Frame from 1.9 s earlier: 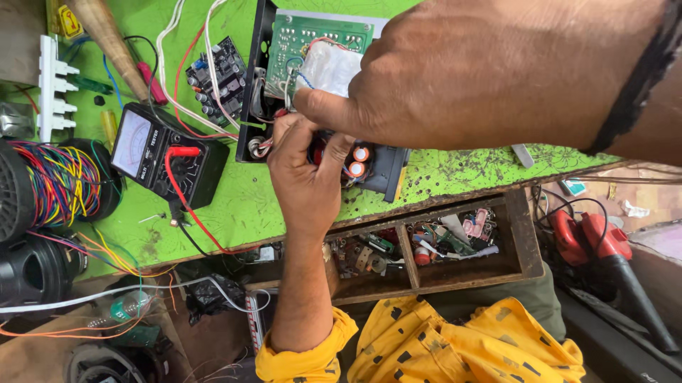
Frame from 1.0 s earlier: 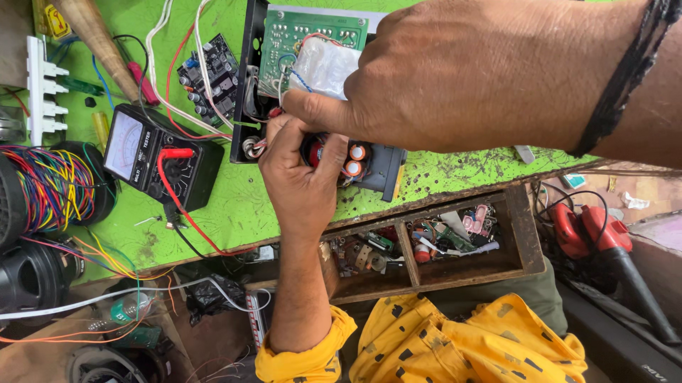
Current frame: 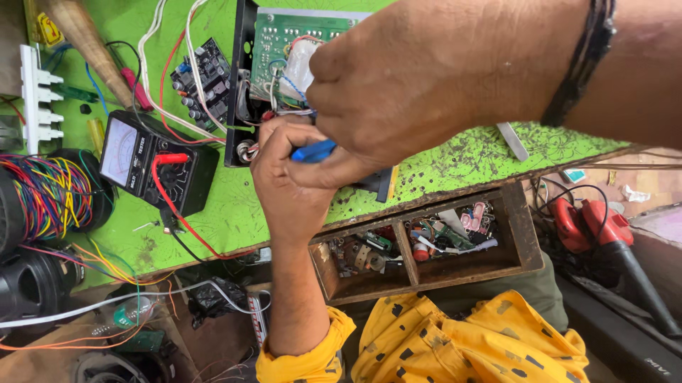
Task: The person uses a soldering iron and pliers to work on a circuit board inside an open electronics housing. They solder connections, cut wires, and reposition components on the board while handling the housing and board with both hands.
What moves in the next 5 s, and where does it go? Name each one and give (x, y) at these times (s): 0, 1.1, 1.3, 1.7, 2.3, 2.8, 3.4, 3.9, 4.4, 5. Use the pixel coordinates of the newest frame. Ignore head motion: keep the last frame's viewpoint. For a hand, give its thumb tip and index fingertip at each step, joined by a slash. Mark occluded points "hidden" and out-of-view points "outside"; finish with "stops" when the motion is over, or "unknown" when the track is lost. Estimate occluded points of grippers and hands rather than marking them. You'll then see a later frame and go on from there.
blue-handled cutting pliers: (313, 151) (319, 104) (322, 99) (322, 96) (306, 123) (347, 145) (395, 171) stops
left hand: (348, 155)/(322, 145) (339, 133)/(320, 120) (339, 130)/(322, 124) (338, 132)/(328, 130) (328, 133)/(312, 129) (348, 139)/(337, 123) (349, 125)/(333, 121) (351, 129)/(331, 113) stops
right hand: (359, 103)/(320, 125) (388, 134)/(305, 80) (396, 130)/(316, 76) (389, 127)/(319, 73) (369, 125)/(343, 111) (384, 134)/(296, 100) (371, 136)/(324, 88) (376, 119)/(344, 87) (380, 116)/(349, 85) (371, 117)/(336, 83)

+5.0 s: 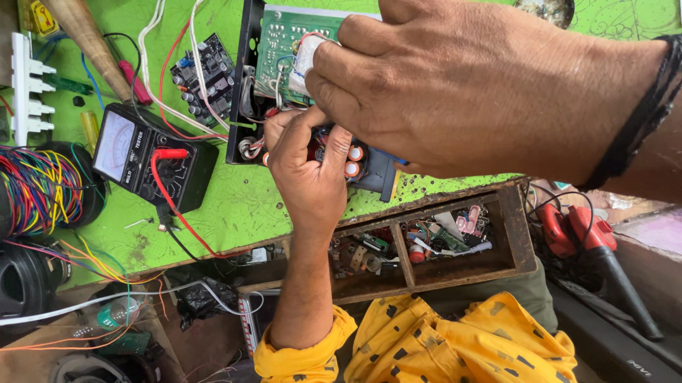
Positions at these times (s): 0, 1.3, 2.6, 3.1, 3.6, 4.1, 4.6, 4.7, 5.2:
blue-handled cutting pliers: (401, 162) hidden (397, 162) hidden hidden hidden (386, 176) (378, 174) (346, 165)
green circuit board with capacitors and red module: (343, 157) (338, 159) (342, 159) (341, 159) (341, 162) (342, 164) (342, 163) (342, 164) (327, 165)
left hand: (354, 125)/(332, 108) (350, 133)/(329, 126) (364, 135)/(338, 122) (361, 136)/(336, 127) (351, 140)/(328, 126) (359, 136)/(334, 125) (365, 135)/(337, 127) (361, 135)/(332, 126) (359, 155)/(339, 136)
right hand: (380, 111)/(345, 76) (355, 124)/(327, 96) (398, 123)/(374, 83) (368, 124)/(367, 98) (398, 67)/(312, 117) (381, 136)/(374, 105) (379, 134)/(370, 97) (389, 137)/(358, 102) (381, 91)/(328, 176)

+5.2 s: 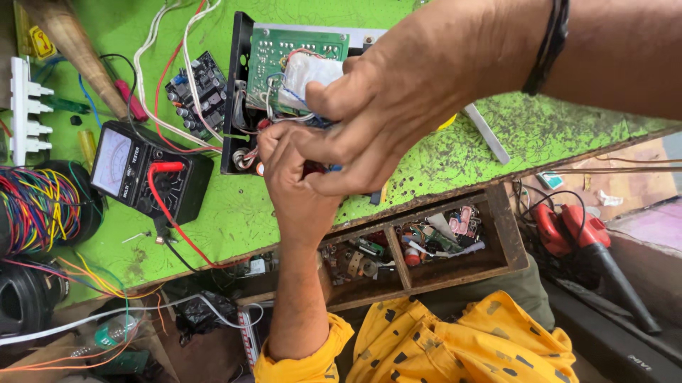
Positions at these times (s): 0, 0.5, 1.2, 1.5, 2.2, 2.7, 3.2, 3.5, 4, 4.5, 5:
blue-handled cutting pliers: (335, 166) (325, 186) (639, 90) (623, 83) (630, 110) (636, 131) stops
green circuit board with capacitors and red module: (318, 168) (350, 195) (325, 218) (325, 218) (351, 162) (359, 165) (350, 167) (348, 168) (355, 169) (350, 170) (348, 170)
left hand: (348, 157)/(328, 139) (358, 174)/(347, 155) (252, 258)/(249, 243) (243, 230)/(241, 218) (385, 174)/(342, 143) (394, 172)/(355, 139) (388, 177)/(347, 140) (387, 176)/(345, 140) (338, 165)/(349, 136) stops
right hand: (365, 95)/(318, 177) (380, 159)/(315, 206) (603, 135)/(627, 92) (596, 117)/(616, 80) (413, 141)/(395, 136) (422, 127)/(412, 114) (425, 124)/(394, 111) (428, 119)/(394, 105) (409, 103)/(393, 106) (416, 107)/(397, 106) (413, 112)/(397, 107)

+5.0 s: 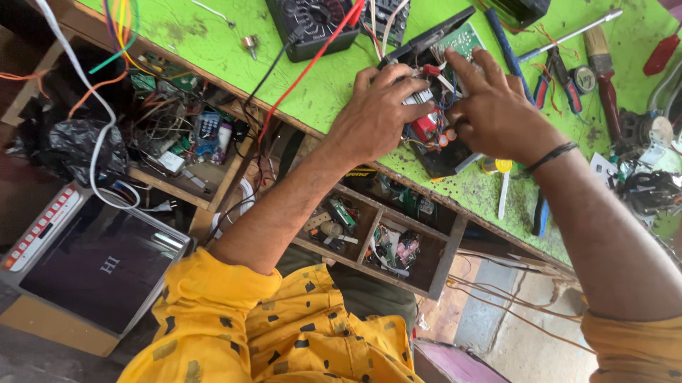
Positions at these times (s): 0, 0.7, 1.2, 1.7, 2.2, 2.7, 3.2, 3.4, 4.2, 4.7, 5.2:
left hand: (403, 116)/(428, 109) (325, 65)/(352, 49) (329, 67)/(355, 52) (330, 65)/(355, 52) (331, 65)/(355, 54) (330, 66)/(355, 55) (329, 66)/(353, 56) (328, 65)/(351, 56) (325, 69)/(349, 61) stops
right hand: (460, 131)/(451, 123) (454, 148)/(446, 127) (454, 144)/(448, 128) (454, 147)/(448, 126) (456, 144)/(444, 125) (454, 145)/(442, 122) (453, 146)/(445, 130) (452, 142)/(439, 125) (449, 151)/(442, 132) stops

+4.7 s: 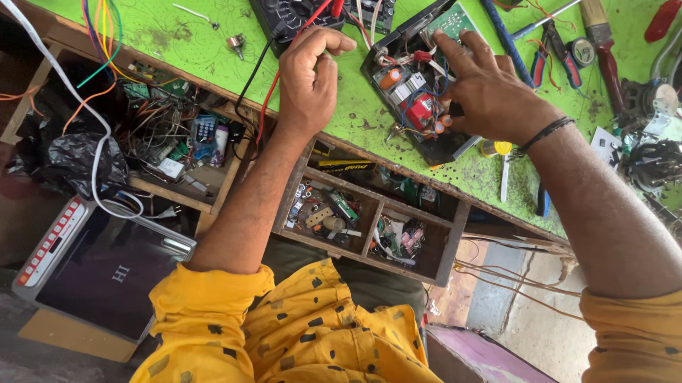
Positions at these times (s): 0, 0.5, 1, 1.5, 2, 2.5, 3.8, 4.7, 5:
green circuit board with capacitors and red module: (416, 102) (416, 102) (413, 103) (412, 90) (389, 82) (398, 102) (407, 98) (426, 82) (427, 76)
left hand: (323, 55)/(348, 46) (324, 54)/(345, 48) (323, 54)/(343, 50) (316, 55)/(336, 45) (310, 50)/(330, 40) (352, 89)/(361, 75) (381, 81)/(379, 59) (392, 79)/(397, 55) (401, 72)/(405, 47)
right hand: (453, 133)/(445, 109) (450, 134)/(443, 113) (452, 127)/(443, 115) (347, 113)/(349, 102) (389, 137)/(377, 119) (464, 112)/(472, 106) (422, 132)/(437, 100) (470, 64)/(462, 76) (479, 49)/(470, 48)

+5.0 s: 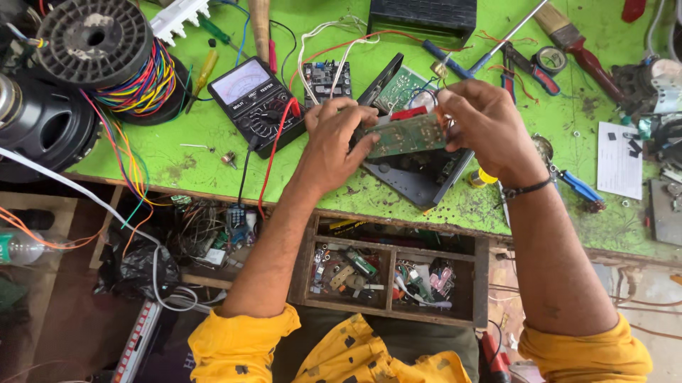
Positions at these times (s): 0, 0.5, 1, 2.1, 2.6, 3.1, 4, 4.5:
green circuit board with capacitors and red module: (405, 135) (411, 111) (412, 101) (410, 99) (408, 103) stops
left hand: (378, 139)/(375, 118) (392, 156)/(382, 93) (385, 146)/(376, 89) (384, 145)/(361, 67) (381, 145)/(359, 67) (380, 146)/(361, 71) (381, 150)/(371, 92) (379, 150)/(368, 93)
right hand: (444, 99)/(439, 98) (449, 85)/(450, 73) (454, 77)/(455, 65) (467, 71)/(454, 62) (468, 93)/(455, 62) stops

